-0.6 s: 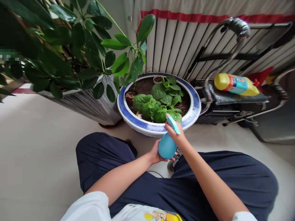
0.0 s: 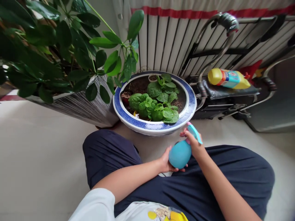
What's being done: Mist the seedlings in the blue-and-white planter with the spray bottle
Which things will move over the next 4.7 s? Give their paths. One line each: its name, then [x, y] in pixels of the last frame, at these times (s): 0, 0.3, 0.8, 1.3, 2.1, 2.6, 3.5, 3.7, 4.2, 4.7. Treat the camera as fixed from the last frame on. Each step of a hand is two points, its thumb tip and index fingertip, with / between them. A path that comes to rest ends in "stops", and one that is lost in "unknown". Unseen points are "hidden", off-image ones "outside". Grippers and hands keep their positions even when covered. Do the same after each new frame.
blue spray bottle with pink trigger: [182, 151] [169, 154] [169, 135] [168, 137] [159, 143] [155, 147] [153, 150] [153, 152] [152, 151] [153, 146]
left hand: [170, 144]/[186, 158] [163, 148]/[177, 156] [157, 132]/[173, 139] [157, 135]/[171, 139] [166, 135]/[157, 120] [159, 131]/[154, 127] [158, 131]/[153, 132] [158, 130]/[152, 133] [155, 130]/[152, 133] [155, 129]/[153, 129]
right hand: [185, 130]/[183, 129] [160, 137]/[160, 138] [169, 115]/[168, 117] [176, 137]/[167, 115] [157, 145]/[157, 135] [153, 147]/[154, 141] [152, 148]/[154, 145] [153, 149]/[152, 147] [152, 149]/[152, 149] [151, 148]/[153, 146]

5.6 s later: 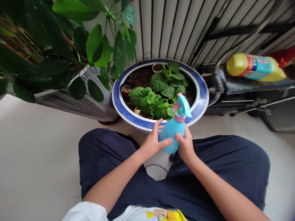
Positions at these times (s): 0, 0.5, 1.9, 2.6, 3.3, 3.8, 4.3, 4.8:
blue spray bottle with pink trigger: [173, 130] [168, 115] [167, 131] [169, 131] [183, 125] [191, 125] [191, 125] [187, 125]
left hand: [171, 140]/[162, 120] [168, 136]/[158, 118] [174, 136]/[175, 145] [177, 138]/[177, 145] [139, 112]/[141, 114] [138, 114]/[139, 114] [137, 112]/[138, 115] [140, 114]/[140, 117]
right hand: [176, 132]/[174, 123] [173, 117]/[172, 108] [147, 118]/[150, 120] [149, 117]/[154, 120] [167, 106]/[162, 107] [173, 106]/[169, 109] [172, 111]/[171, 114] [169, 111]/[169, 113]

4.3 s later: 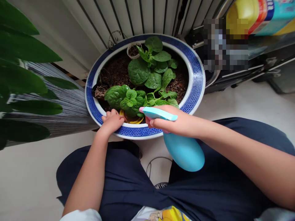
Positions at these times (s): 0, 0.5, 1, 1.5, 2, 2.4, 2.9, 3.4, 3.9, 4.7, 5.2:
blue spray bottle with pink trigger: [181, 144] [176, 141] [174, 141] [174, 143] [168, 140] [172, 140] [169, 144] [172, 142] [177, 142] [175, 133] [172, 132]
left hand: [121, 118]/[125, 119] [125, 119]/[128, 120] [126, 114]/[128, 118] [133, 109]/[140, 108] [135, 108]/[140, 108] [128, 111]/[133, 113] [129, 116]/[129, 118] [132, 118]/[130, 120] [130, 116]/[127, 117] [133, 118]/[132, 120] [137, 118]/[134, 121]
right hand: [151, 123]/[151, 128] [150, 122]/[150, 124] [150, 121]/[150, 124] [152, 122]/[154, 123] [150, 122]/[149, 123] [152, 123]/[153, 125] [148, 127]/[150, 128] [150, 126]/[152, 127] [154, 126]/[156, 127] [158, 116]/[158, 117] [153, 115]/[155, 116]

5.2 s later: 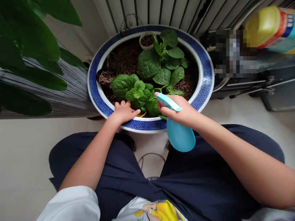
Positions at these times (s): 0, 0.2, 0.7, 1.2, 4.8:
left hand: [141, 111]/[136, 114] [141, 110]/[137, 112] [145, 110]/[141, 113] [143, 107]/[138, 109] unknown
right hand: [163, 109]/[164, 111] [162, 110]/[164, 111] [162, 111]/[165, 112] [163, 111]/[164, 112] [166, 116]/[160, 115]

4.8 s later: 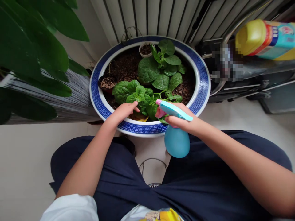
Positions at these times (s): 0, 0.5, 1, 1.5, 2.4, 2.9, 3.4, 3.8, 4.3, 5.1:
blue spray bottle with pink trigger: [177, 134] [175, 137] [173, 139] [166, 140] [162, 139] [158, 138] [155, 131] [158, 139] [184, 122] [191, 129]
right hand: [165, 120]/[159, 118] [159, 118]/[159, 122] [157, 120]/[159, 124] [154, 121]/[154, 122] [147, 115]/[152, 122] [141, 114]/[145, 121] [138, 102]/[140, 104] [141, 111]/[144, 117] [190, 91]/[188, 80] [191, 98]/[183, 91]

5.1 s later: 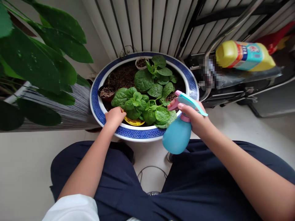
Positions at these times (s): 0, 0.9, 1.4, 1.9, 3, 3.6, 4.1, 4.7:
blue spray bottle with pink trigger: [179, 131] [162, 142] [168, 141] [169, 136] [177, 130] [177, 131] [175, 136] [175, 136]
small yellow dish: [134, 120] [102, 110] [104, 104] [114, 106] [131, 143] [131, 139] [131, 134] [141, 135]
left hand: [123, 114]/[123, 114] [88, 106]/[89, 105] [85, 103]/[84, 99] [100, 103]/[99, 100] [129, 124]/[131, 122] [128, 122]/[129, 119] [126, 119]/[128, 116] [132, 123]/[136, 118]
right hand: [176, 104]/[171, 99] [148, 126]/[145, 129] [153, 126]/[150, 127] [161, 112]/[158, 114] [172, 105]/[170, 103] [173, 104]/[169, 102] [165, 112]/[163, 116] [166, 113]/[163, 113]

